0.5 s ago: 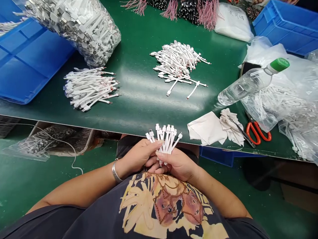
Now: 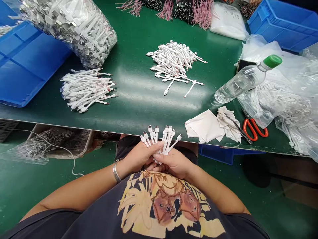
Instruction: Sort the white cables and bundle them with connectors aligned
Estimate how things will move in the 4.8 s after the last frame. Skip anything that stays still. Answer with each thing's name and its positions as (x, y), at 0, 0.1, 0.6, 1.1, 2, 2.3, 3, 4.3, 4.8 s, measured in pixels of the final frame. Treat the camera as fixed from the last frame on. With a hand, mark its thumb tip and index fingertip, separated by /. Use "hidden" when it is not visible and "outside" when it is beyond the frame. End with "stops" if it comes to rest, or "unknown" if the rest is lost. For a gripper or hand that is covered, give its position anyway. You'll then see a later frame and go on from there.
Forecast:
small bunch of white cables: (161, 139) (161, 139) (162, 139) (162, 140) (140, 159) (133, 137) hidden hidden hidden
left hand: (163, 143)/(161, 151) (165, 144)/(162, 149) (169, 147)/(167, 150) (169, 150)/(166, 148) (146, 195)/(155, 168) (140, 161)/(156, 152) unknown
right hand: (153, 155)/(146, 154) (153, 156)/(146, 154) (154, 158)/(147, 147) (157, 160)/(149, 159) (144, 182)/(144, 180) unknown

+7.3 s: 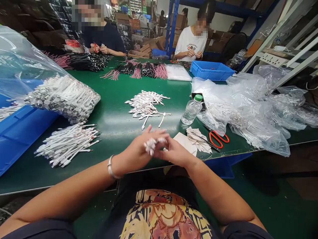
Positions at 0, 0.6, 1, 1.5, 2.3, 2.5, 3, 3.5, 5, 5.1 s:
thick bunch of white cables: (153, 145) (153, 179) (155, 178) (154, 177) (154, 172) (152, 177) (153, 172) (151, 179) (151, 175) (152, 175)
left hand: (160, 144)/(168, 141) (165, 177)/(172, 176) (162, 173)/(165, 158) (147, 165)/(146, 168) (144, 173)/(142, 170) (143, 163)/(144, 163) (145, 161)/(143, 166) (152, 179)/(157, 175) (152, 169)/(150, 166) (152, 169)/(150, 164)
right hand: (153, 154)/(151, 137) (146, 200)/(141, 203) (149, 191)/(150, 197) (147, 192)/(149, 193) (147, 187)/(148, 189) (145, 191)/(148, 192) (148, 183)/(144, 184) (146, 196)/(144, 196) (154, 177)/(146, 182) (153, 180)/(145, 182)

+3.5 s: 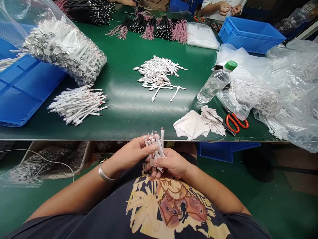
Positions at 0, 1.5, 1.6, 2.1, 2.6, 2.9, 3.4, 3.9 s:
thick bunch of white cables: (157, 148) (157, 145) (158, 145) (157, 145) (160, 112) (155, 109) (152, 104) (144, 95)
left hand: (158, 148)/(163, 146) (159, 139)/(156, 137) (159, 139)/(157, 135) (162, 145)/(165, 135) (168, 123)/(178, 113) (164, 116)/(170, 113) (161, 99)/(164, 99) (145, 80)/(149, 78)
right hand: (151, 162)/(149, 161) (160, 147)/(151, 150) (158, 149)/(150, 150) (150, 162)/(151, 162) (151, 121)/(149, 112) (152, 118)/(148, 109) (151, 114)/(150, 110) (153, 99)/(155, 103)

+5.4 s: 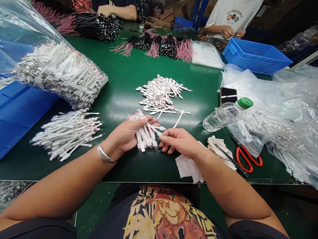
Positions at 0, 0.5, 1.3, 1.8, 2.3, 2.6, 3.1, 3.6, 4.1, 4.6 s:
thick bunch of white cables: (144, 130) (146, 130) (144, 129) (144, 129) (145, 129) (146, 129) (146, 129) (145, 129) (141, 123) (142, 123)
single white cable: hidden hidden hidden hidden hidden hidden hidden hidden (154, 142) (154, 156)
left hand: (148, 121)/(153, 118) (150, 120)/(156, 117) (145, 117)/(150, 113) (147, 117)/(152, 113) (147, 117)/(154, 113) (148, 117)/(156, 114) (148, 117)/(155, 114) (148, 117)/(153, 114) (140, 110)/(147, 108) (142, 112)/(149, 109)
right hand: (159, 137)/(161, 142) (157, 136)/(157, 139) (155, 141)/(159, 147) (159, 132)/(160, 139) (158, 135)/(161, 141) (156, 138)/(156, 139) (158, 134)/(158, 142) (153, 143)/(157, 149) (165, 149)/(172, 153) (160, 133)/(158, 142)

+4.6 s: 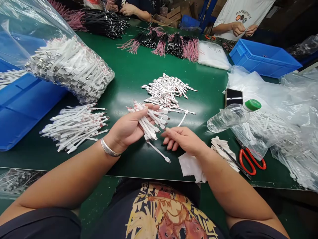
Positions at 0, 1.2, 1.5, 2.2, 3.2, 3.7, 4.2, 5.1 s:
thick bunch of white cables: (149, 120) (155, 128) (154, 128) (154, 127) (152, 127) (152, 125) (152, 124) (155, 124)
left hand: (149, 109)/(156, 106) (158, 116)/(166, 114) (156, 116)/(164, 113) (155, 115)/(163, 113) (153, 115)/(161, 113) (153, 114)/(160, 111) (152, 112)/(160, 109) (154, 113)/(161, 108)
right hand: (166, 131)/(163, 140) (166, 127)/(161, 138) (162, 137)/(163, 141) (162, 134)/(164, 141) (161, 138)/(163, 143) (162, 137)/(164, 142) (161, 139)/(161, 142) (159, 141)/(158, 144)

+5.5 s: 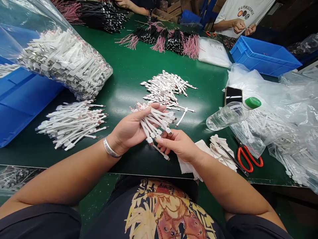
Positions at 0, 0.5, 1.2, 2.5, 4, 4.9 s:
thick bunch of white cables: (154, 121) (156, 122) (158, 123) (158, 157) (142, 180) (142, 183)
left hand: (152, 109)/(160, 105) (154, 109)/(161, 107) (155, 110)/(163, 108) (160, 143)/(171, 140) (126, 221)/(139, 191) (134, 185)/(136, 188)
right hand: (156, 140)/(160, 143) (156, 138)/(158, 139) (150, 147)/(152, 149) (158, 186)/(161, 187) (130, 194)/(126, 188) (132, 200)/(127, 196)

